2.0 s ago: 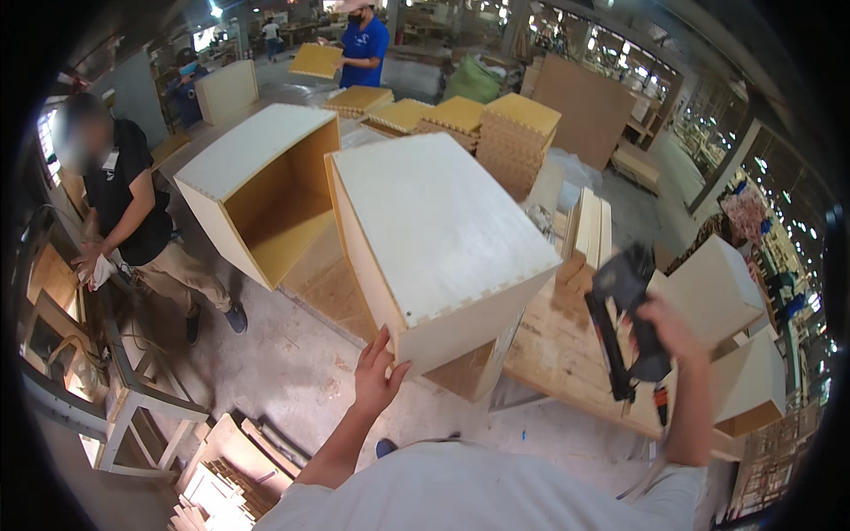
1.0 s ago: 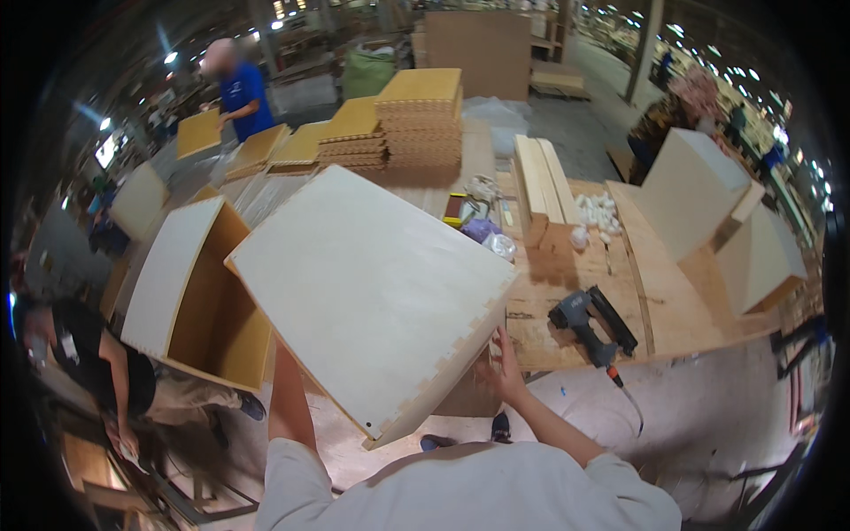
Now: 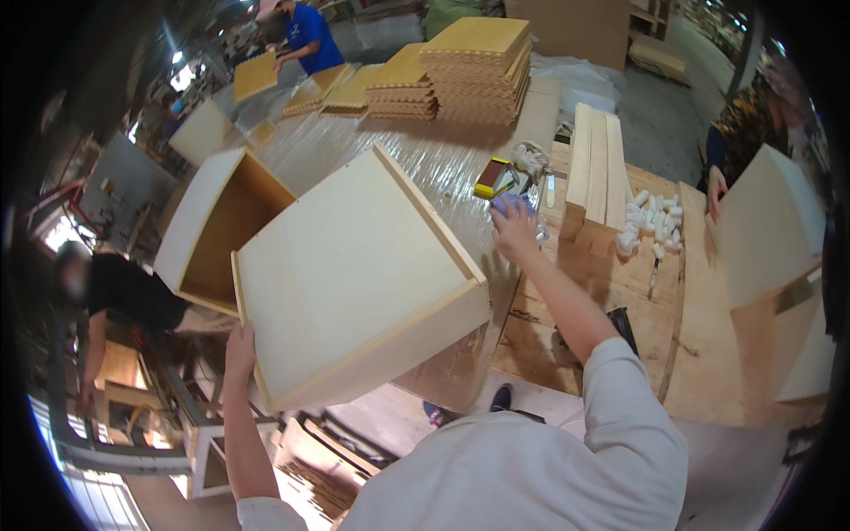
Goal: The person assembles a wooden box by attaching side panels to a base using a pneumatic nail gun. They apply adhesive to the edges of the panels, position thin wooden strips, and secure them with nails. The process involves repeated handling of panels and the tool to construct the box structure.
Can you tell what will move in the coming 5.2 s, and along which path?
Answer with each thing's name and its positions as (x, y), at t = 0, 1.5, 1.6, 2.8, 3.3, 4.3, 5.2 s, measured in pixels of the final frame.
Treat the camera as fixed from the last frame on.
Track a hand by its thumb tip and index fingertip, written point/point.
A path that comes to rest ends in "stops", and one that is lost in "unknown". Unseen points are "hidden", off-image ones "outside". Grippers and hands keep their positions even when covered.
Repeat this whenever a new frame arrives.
white plastic glue bag: (517, 238) (517, 238) (517, 238) (517, 238) (517, 238) (551, 243) (314, 330)
left hand: (243, 321)/(244, 324) (250, 320)/(256, 326) (250, 320)/(256, 325) (250, 321)/(256, 327) (246, 328)/(253, 337) (245, 319)/(252, 325) (262, 315)/(265, 320)
right hand: (492, 234)/(488, 215) (448, 257)/(388, 279) (434, 272)/(375, 302) (480, 284)/(446, 302) (560, 232)/(550, 215) (564, 222)/(545, 220) (310, 287)/(298, 271)

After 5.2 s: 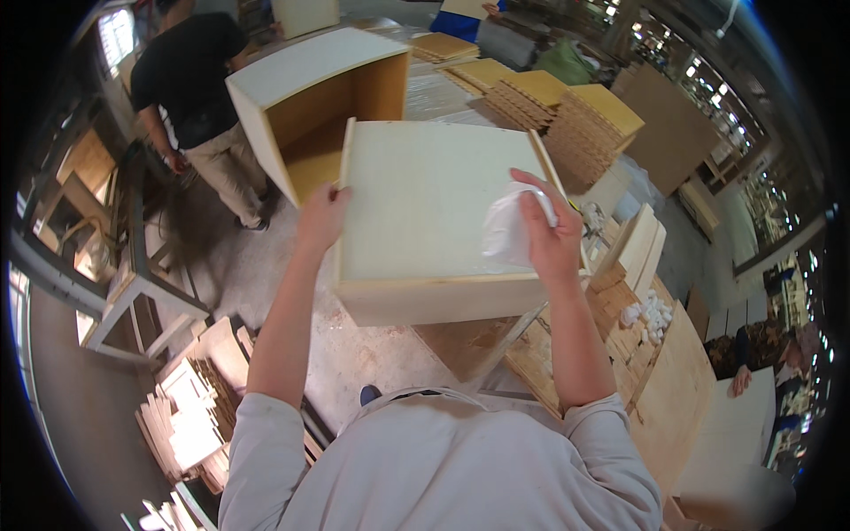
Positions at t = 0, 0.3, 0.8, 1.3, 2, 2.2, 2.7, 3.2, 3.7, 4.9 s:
white wooden drawer box: (445, 219) (450, 211) (451, 213) (443, 222) (449, 223) (448, 222) (430, 219) (428, 215) (425, 222) (473, 220)
white plastic glue bag: (511, 228) (384, 229) (368, 237) (471, 234) (575, 224) (577, 231) (596, 253) (565, 269) (581, 270) hidden
left hand: (348, 190)/(337, 197) (352, 189)/(344, 197) (353, 188)/(346, 196) (348, 189)/(336, 199) (336, 187)/(325, 202) (331, 187)/(320, 201) (317, 190)/(309, 205) (322, 178)/(315, 193) (319, 184)/(316, 198) (519, 248)/(476, 240)
right hand: (521, 195)/(515, 177) (379, 213)/(371, 195) (360, 225)/(358, 216) (465, 222)/(472, 217) (571, 222)/(579, 222) (574, 225)/(577, 223) (612, 238)/(613, 226) (582, 271)/(579, 271) (622, 269)/(639, 264) (582, 259)/(591, 220)

